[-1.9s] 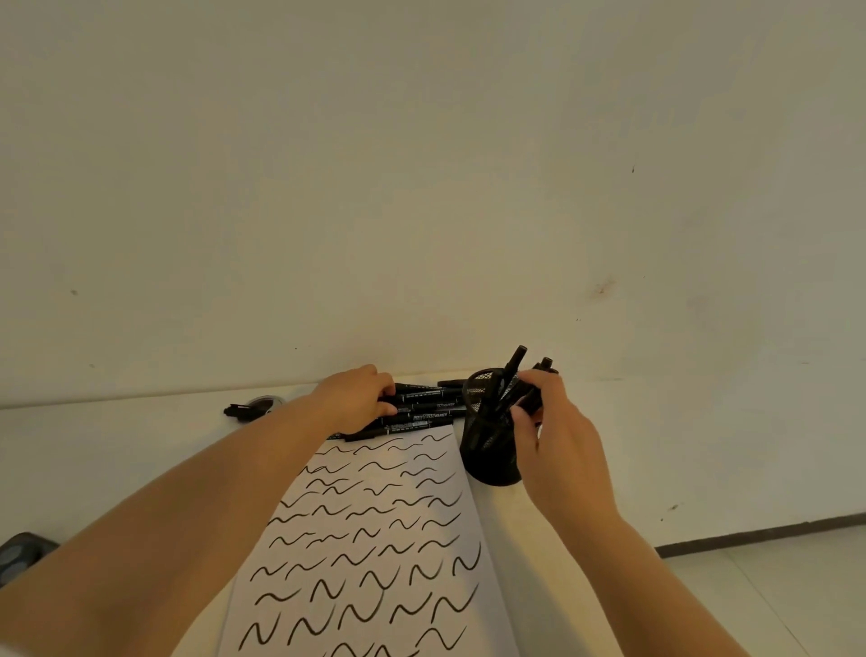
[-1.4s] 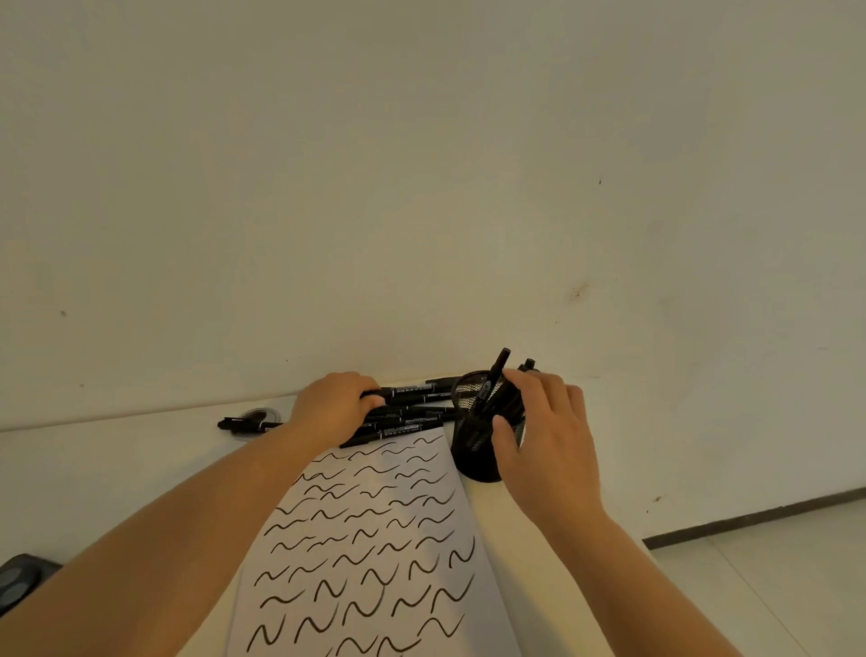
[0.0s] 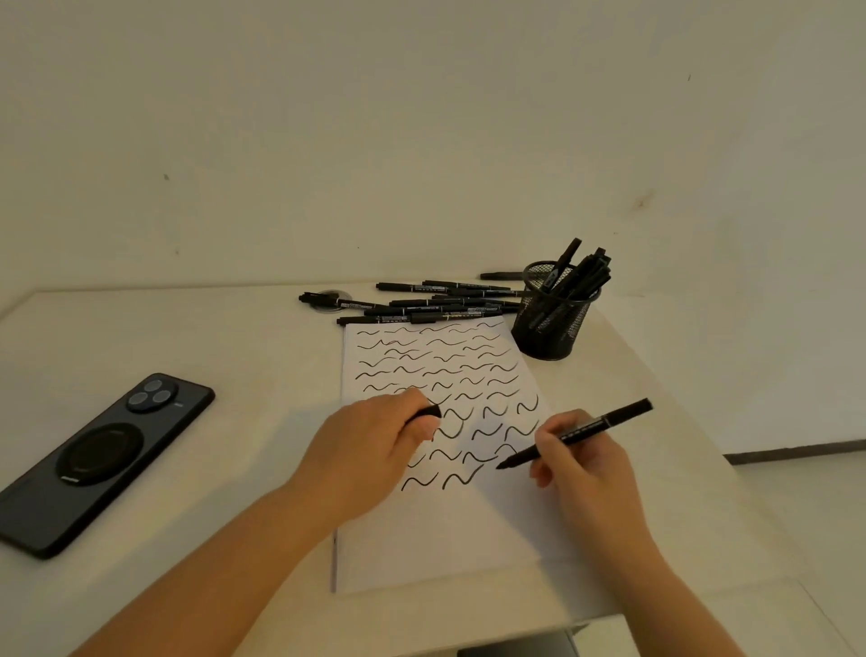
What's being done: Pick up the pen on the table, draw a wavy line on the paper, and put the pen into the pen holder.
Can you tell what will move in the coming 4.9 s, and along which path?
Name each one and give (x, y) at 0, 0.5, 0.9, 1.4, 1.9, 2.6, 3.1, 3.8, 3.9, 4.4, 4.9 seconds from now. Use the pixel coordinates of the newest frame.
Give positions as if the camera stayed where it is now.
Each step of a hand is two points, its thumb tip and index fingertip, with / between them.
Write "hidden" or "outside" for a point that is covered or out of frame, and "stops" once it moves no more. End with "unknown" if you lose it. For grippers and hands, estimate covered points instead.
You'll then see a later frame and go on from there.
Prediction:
black twin-tip marker: (575, 435) (577, 445) (615, 424) (532, 400) (487, 414) (475, 421) (444, 394) (538, 238) (587, 210) (594, 234) (559, 258)
left hand: (434, 411)/(430, 423) (433, 427)/(426, 431) (435, 432)/(437, 426) (435, 436)/(437, 433) (439, 433)/(434, 453) (425, 431)/(427, 462) (392, 392)/(400, 392) (492, 220)/(499, 212) (490, 219)/(493, 216) (493, 266)/(497, 257) (505, 276)/(497, 276)
right hand: (539, 432)/(534, 442) (537, 446)/(538, 455) (570, 409)/(570, 420) (513, 386)/(507, 400) (468, 409)/(470, 420) (452, 428)/(453, 422) (488, 389)/(487, 386) (526, 248)/(529, 236) (570, 214)/(579, 201) (577, 237)/(615, 179) (554, 256)/(560, 233)

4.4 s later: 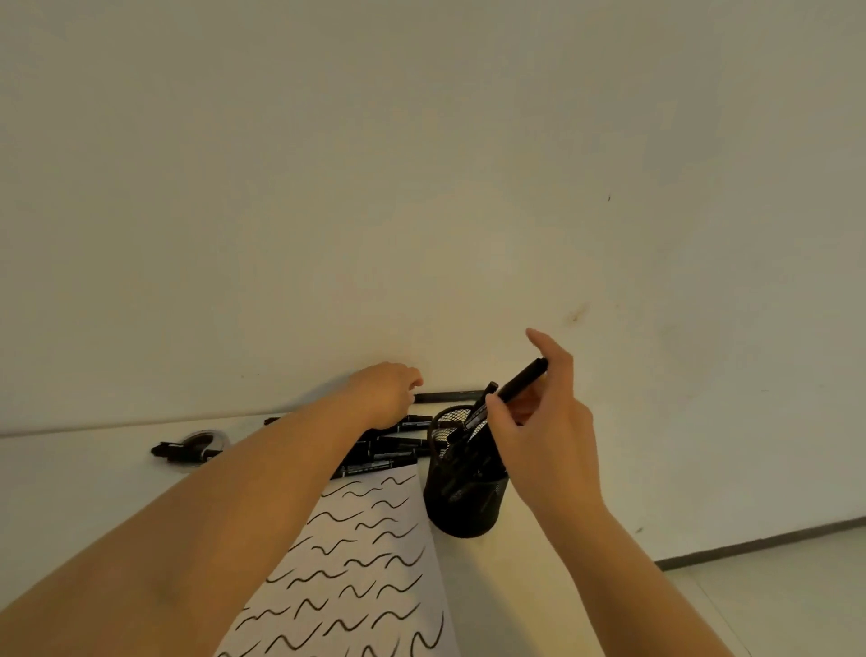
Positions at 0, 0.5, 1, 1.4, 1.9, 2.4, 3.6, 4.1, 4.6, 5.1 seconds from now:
black twin-tip marker: (503, 396) (467, 416) hidden hidden hidden hidden hidden hidden hidden hidden
thick black marker: (448, 397) (440, 402) (400, 391) (334, 485) outside outside outside outside (377, 633) outside
left hand: (410, 392)/(419, 376) (428, 399)/(420, 397) (381, 400)/(379, 393) (297, 528)/(310, 526) outside outside outside outside outside outside
right hand: (486, 394)/(523, 330) (462, 412)/(469, 384) (465, 404)/(469, 389) (366, 517)/(363, 512) outside outside outside outside (362, 603)/(348, 630) outside

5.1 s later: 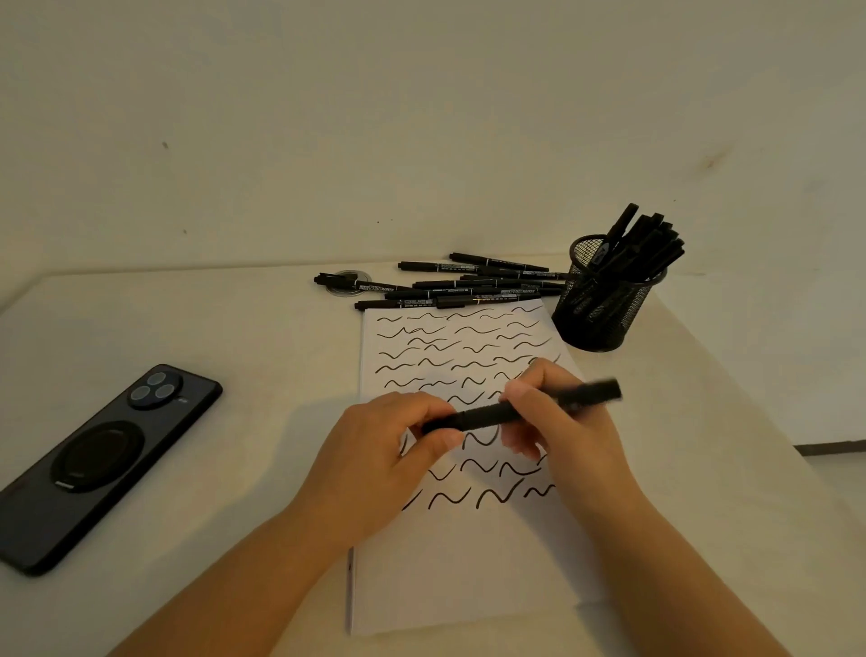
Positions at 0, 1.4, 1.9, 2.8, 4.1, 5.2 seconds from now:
thick black marker: (521, 408) (482, 381) (531, 304) (626, 222) hidden hidden
black twin-tip marker: hidden hidden hidden hidden (589, 354) (709, 445)
left hand: (463, 428)/(469, 419) (433, 392)/(449, 395) (527, 284)/(504, 287) (485, 273)/(479, 265) (530, 394)/(542, 427) (502, 427)/(506, 446)
right hand: (497, 381)/(503, 409) (531, 344)/(529, 369) (513, 323)/(506, 301) (617, 218)/(624, 175) (553, 345)/(533, 377) (652, 441)/(662, 461)

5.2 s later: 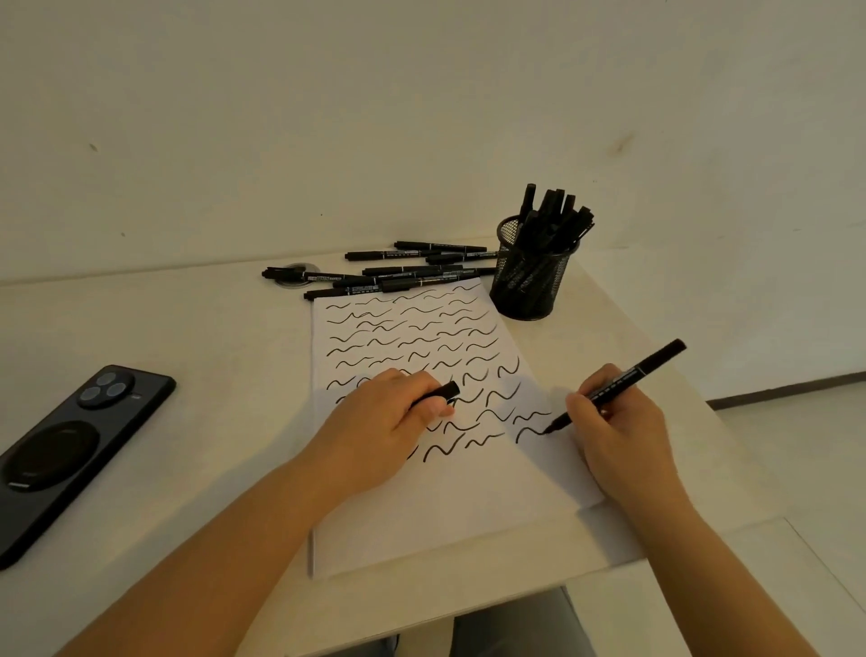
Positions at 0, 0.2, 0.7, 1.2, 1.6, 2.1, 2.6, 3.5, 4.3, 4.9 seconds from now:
black twin-tip marker: (613, 389) (632, 379) (501, 316) (492, 341) (450, 354) (449, 361) (408, 347) (564, 162) (524, 223) hidden
black twin-tip marker: (411, 270) (411, 270) (411, 270) (411, 270) (411, 270) (411, 270) (411, 270) (411, 270) (402, 271) (414, 342)
left hand: (441, 392)/(447, 409) (433, 394)/(440, 401) (410, 380)/(418, 375) (412, 385)/(422, 385) (399, 363)/(407, 386) (388, 358)/(400, 404) (367, 340)/(369, 351) (403, 266)/(398, 256) (392, 266)/(391, 266) (377, 373)/(390, 378)
right hand: (571, 392)/(577, 407) (579, 368)/(582, 378) (481, 305)/(478, 317) (475, 331)/(473, 341) (422, 355)/(427, 361) (417, 366)/(425, 370) (446, 344)/(444, 348) (551, 157)/(612, 74) (510, 222)/(516, 193) (383, 338)/(367, 364)

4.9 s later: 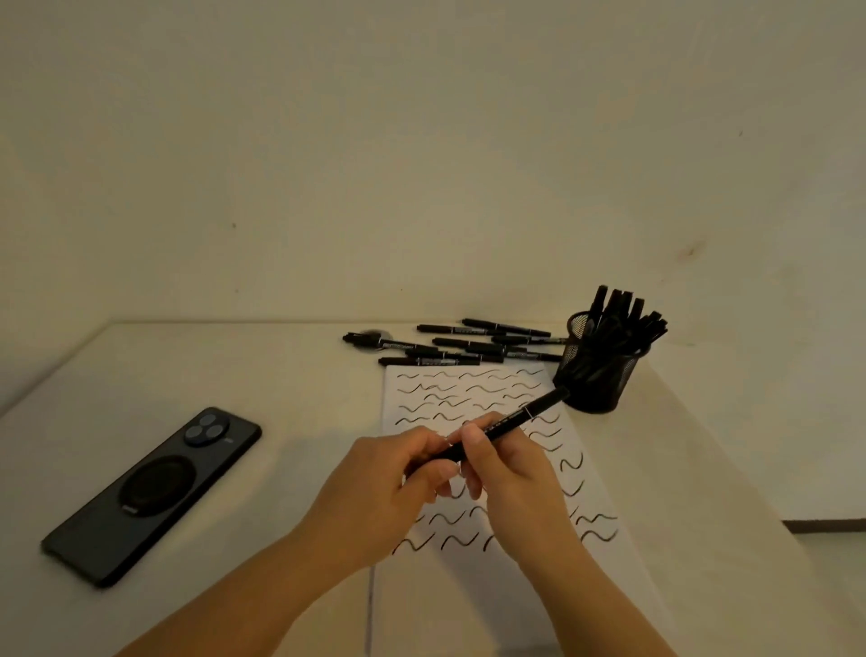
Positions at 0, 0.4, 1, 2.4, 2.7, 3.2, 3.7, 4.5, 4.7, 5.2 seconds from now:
black twin-tip marker: (492, 431) (598, 436) (459, 528) (469, 459) (440, 475) (434, 476) (404, 437) (612, 265) (641, 250) (603, 295)
left hand: (454, 454)/(466, 462) (382, 475)/(372, 470) (405, 491)/(406, 483) (403, 487)/(411, 486) (384, 452)/(385, 491) (378, 454)/(383, 499) (358, 414)/(357, 432) (487, 304)/(489, 306) (474, 317)/(475, 313) (477, 337)/(474, 331)
right hand: (464, 422)/(447, 445) (568, 413)/(542, 437) (418, 530)/(414, 544) (463, 444)/(459, 455) (416, 475)/(419, 477) (395, 480)/(413, 480) (438, 438)/(429, 440) (607, 249)/(614, 238) (636, 235)/(654, 215) (596, 283)/(607, 249)

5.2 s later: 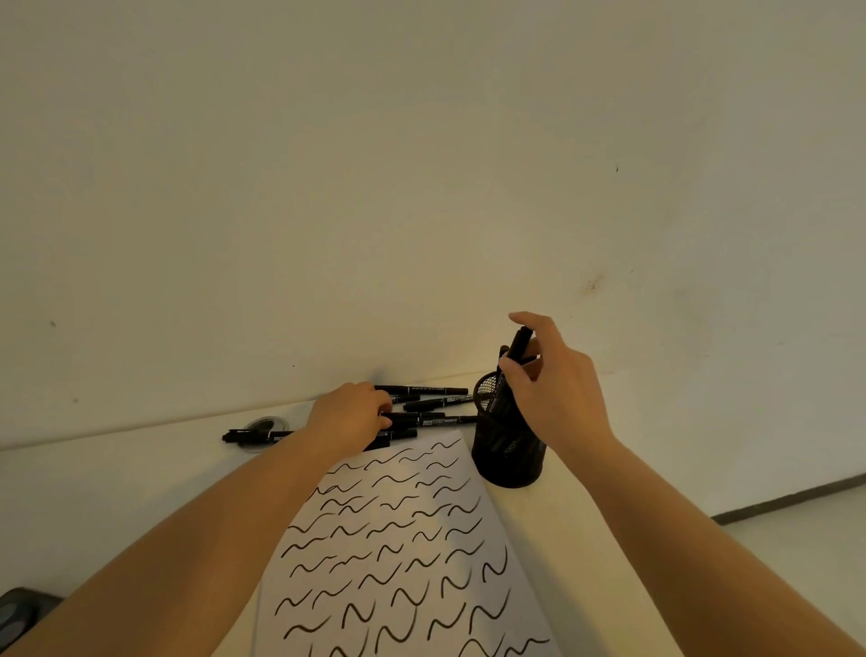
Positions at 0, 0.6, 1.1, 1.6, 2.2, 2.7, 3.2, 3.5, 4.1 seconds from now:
black twin-tip marker: hidden (398, 390) (400, 527) (372, 648) outside outside (404, 634) (394, 638) outside
left hand: (392, 412)/(389, 403) (392, 390)/(389, 387) (389, 529)/(406, 536) outside outside outside outside outside outside
right hand: (502, 354)/(507, 314) (506, 348)/(490, 349) (421, 466)/(399, 490) (375, 578)/(345, 635) outside outside (393, 579)/(371, 624) (376, 597)/(369, 638) outside

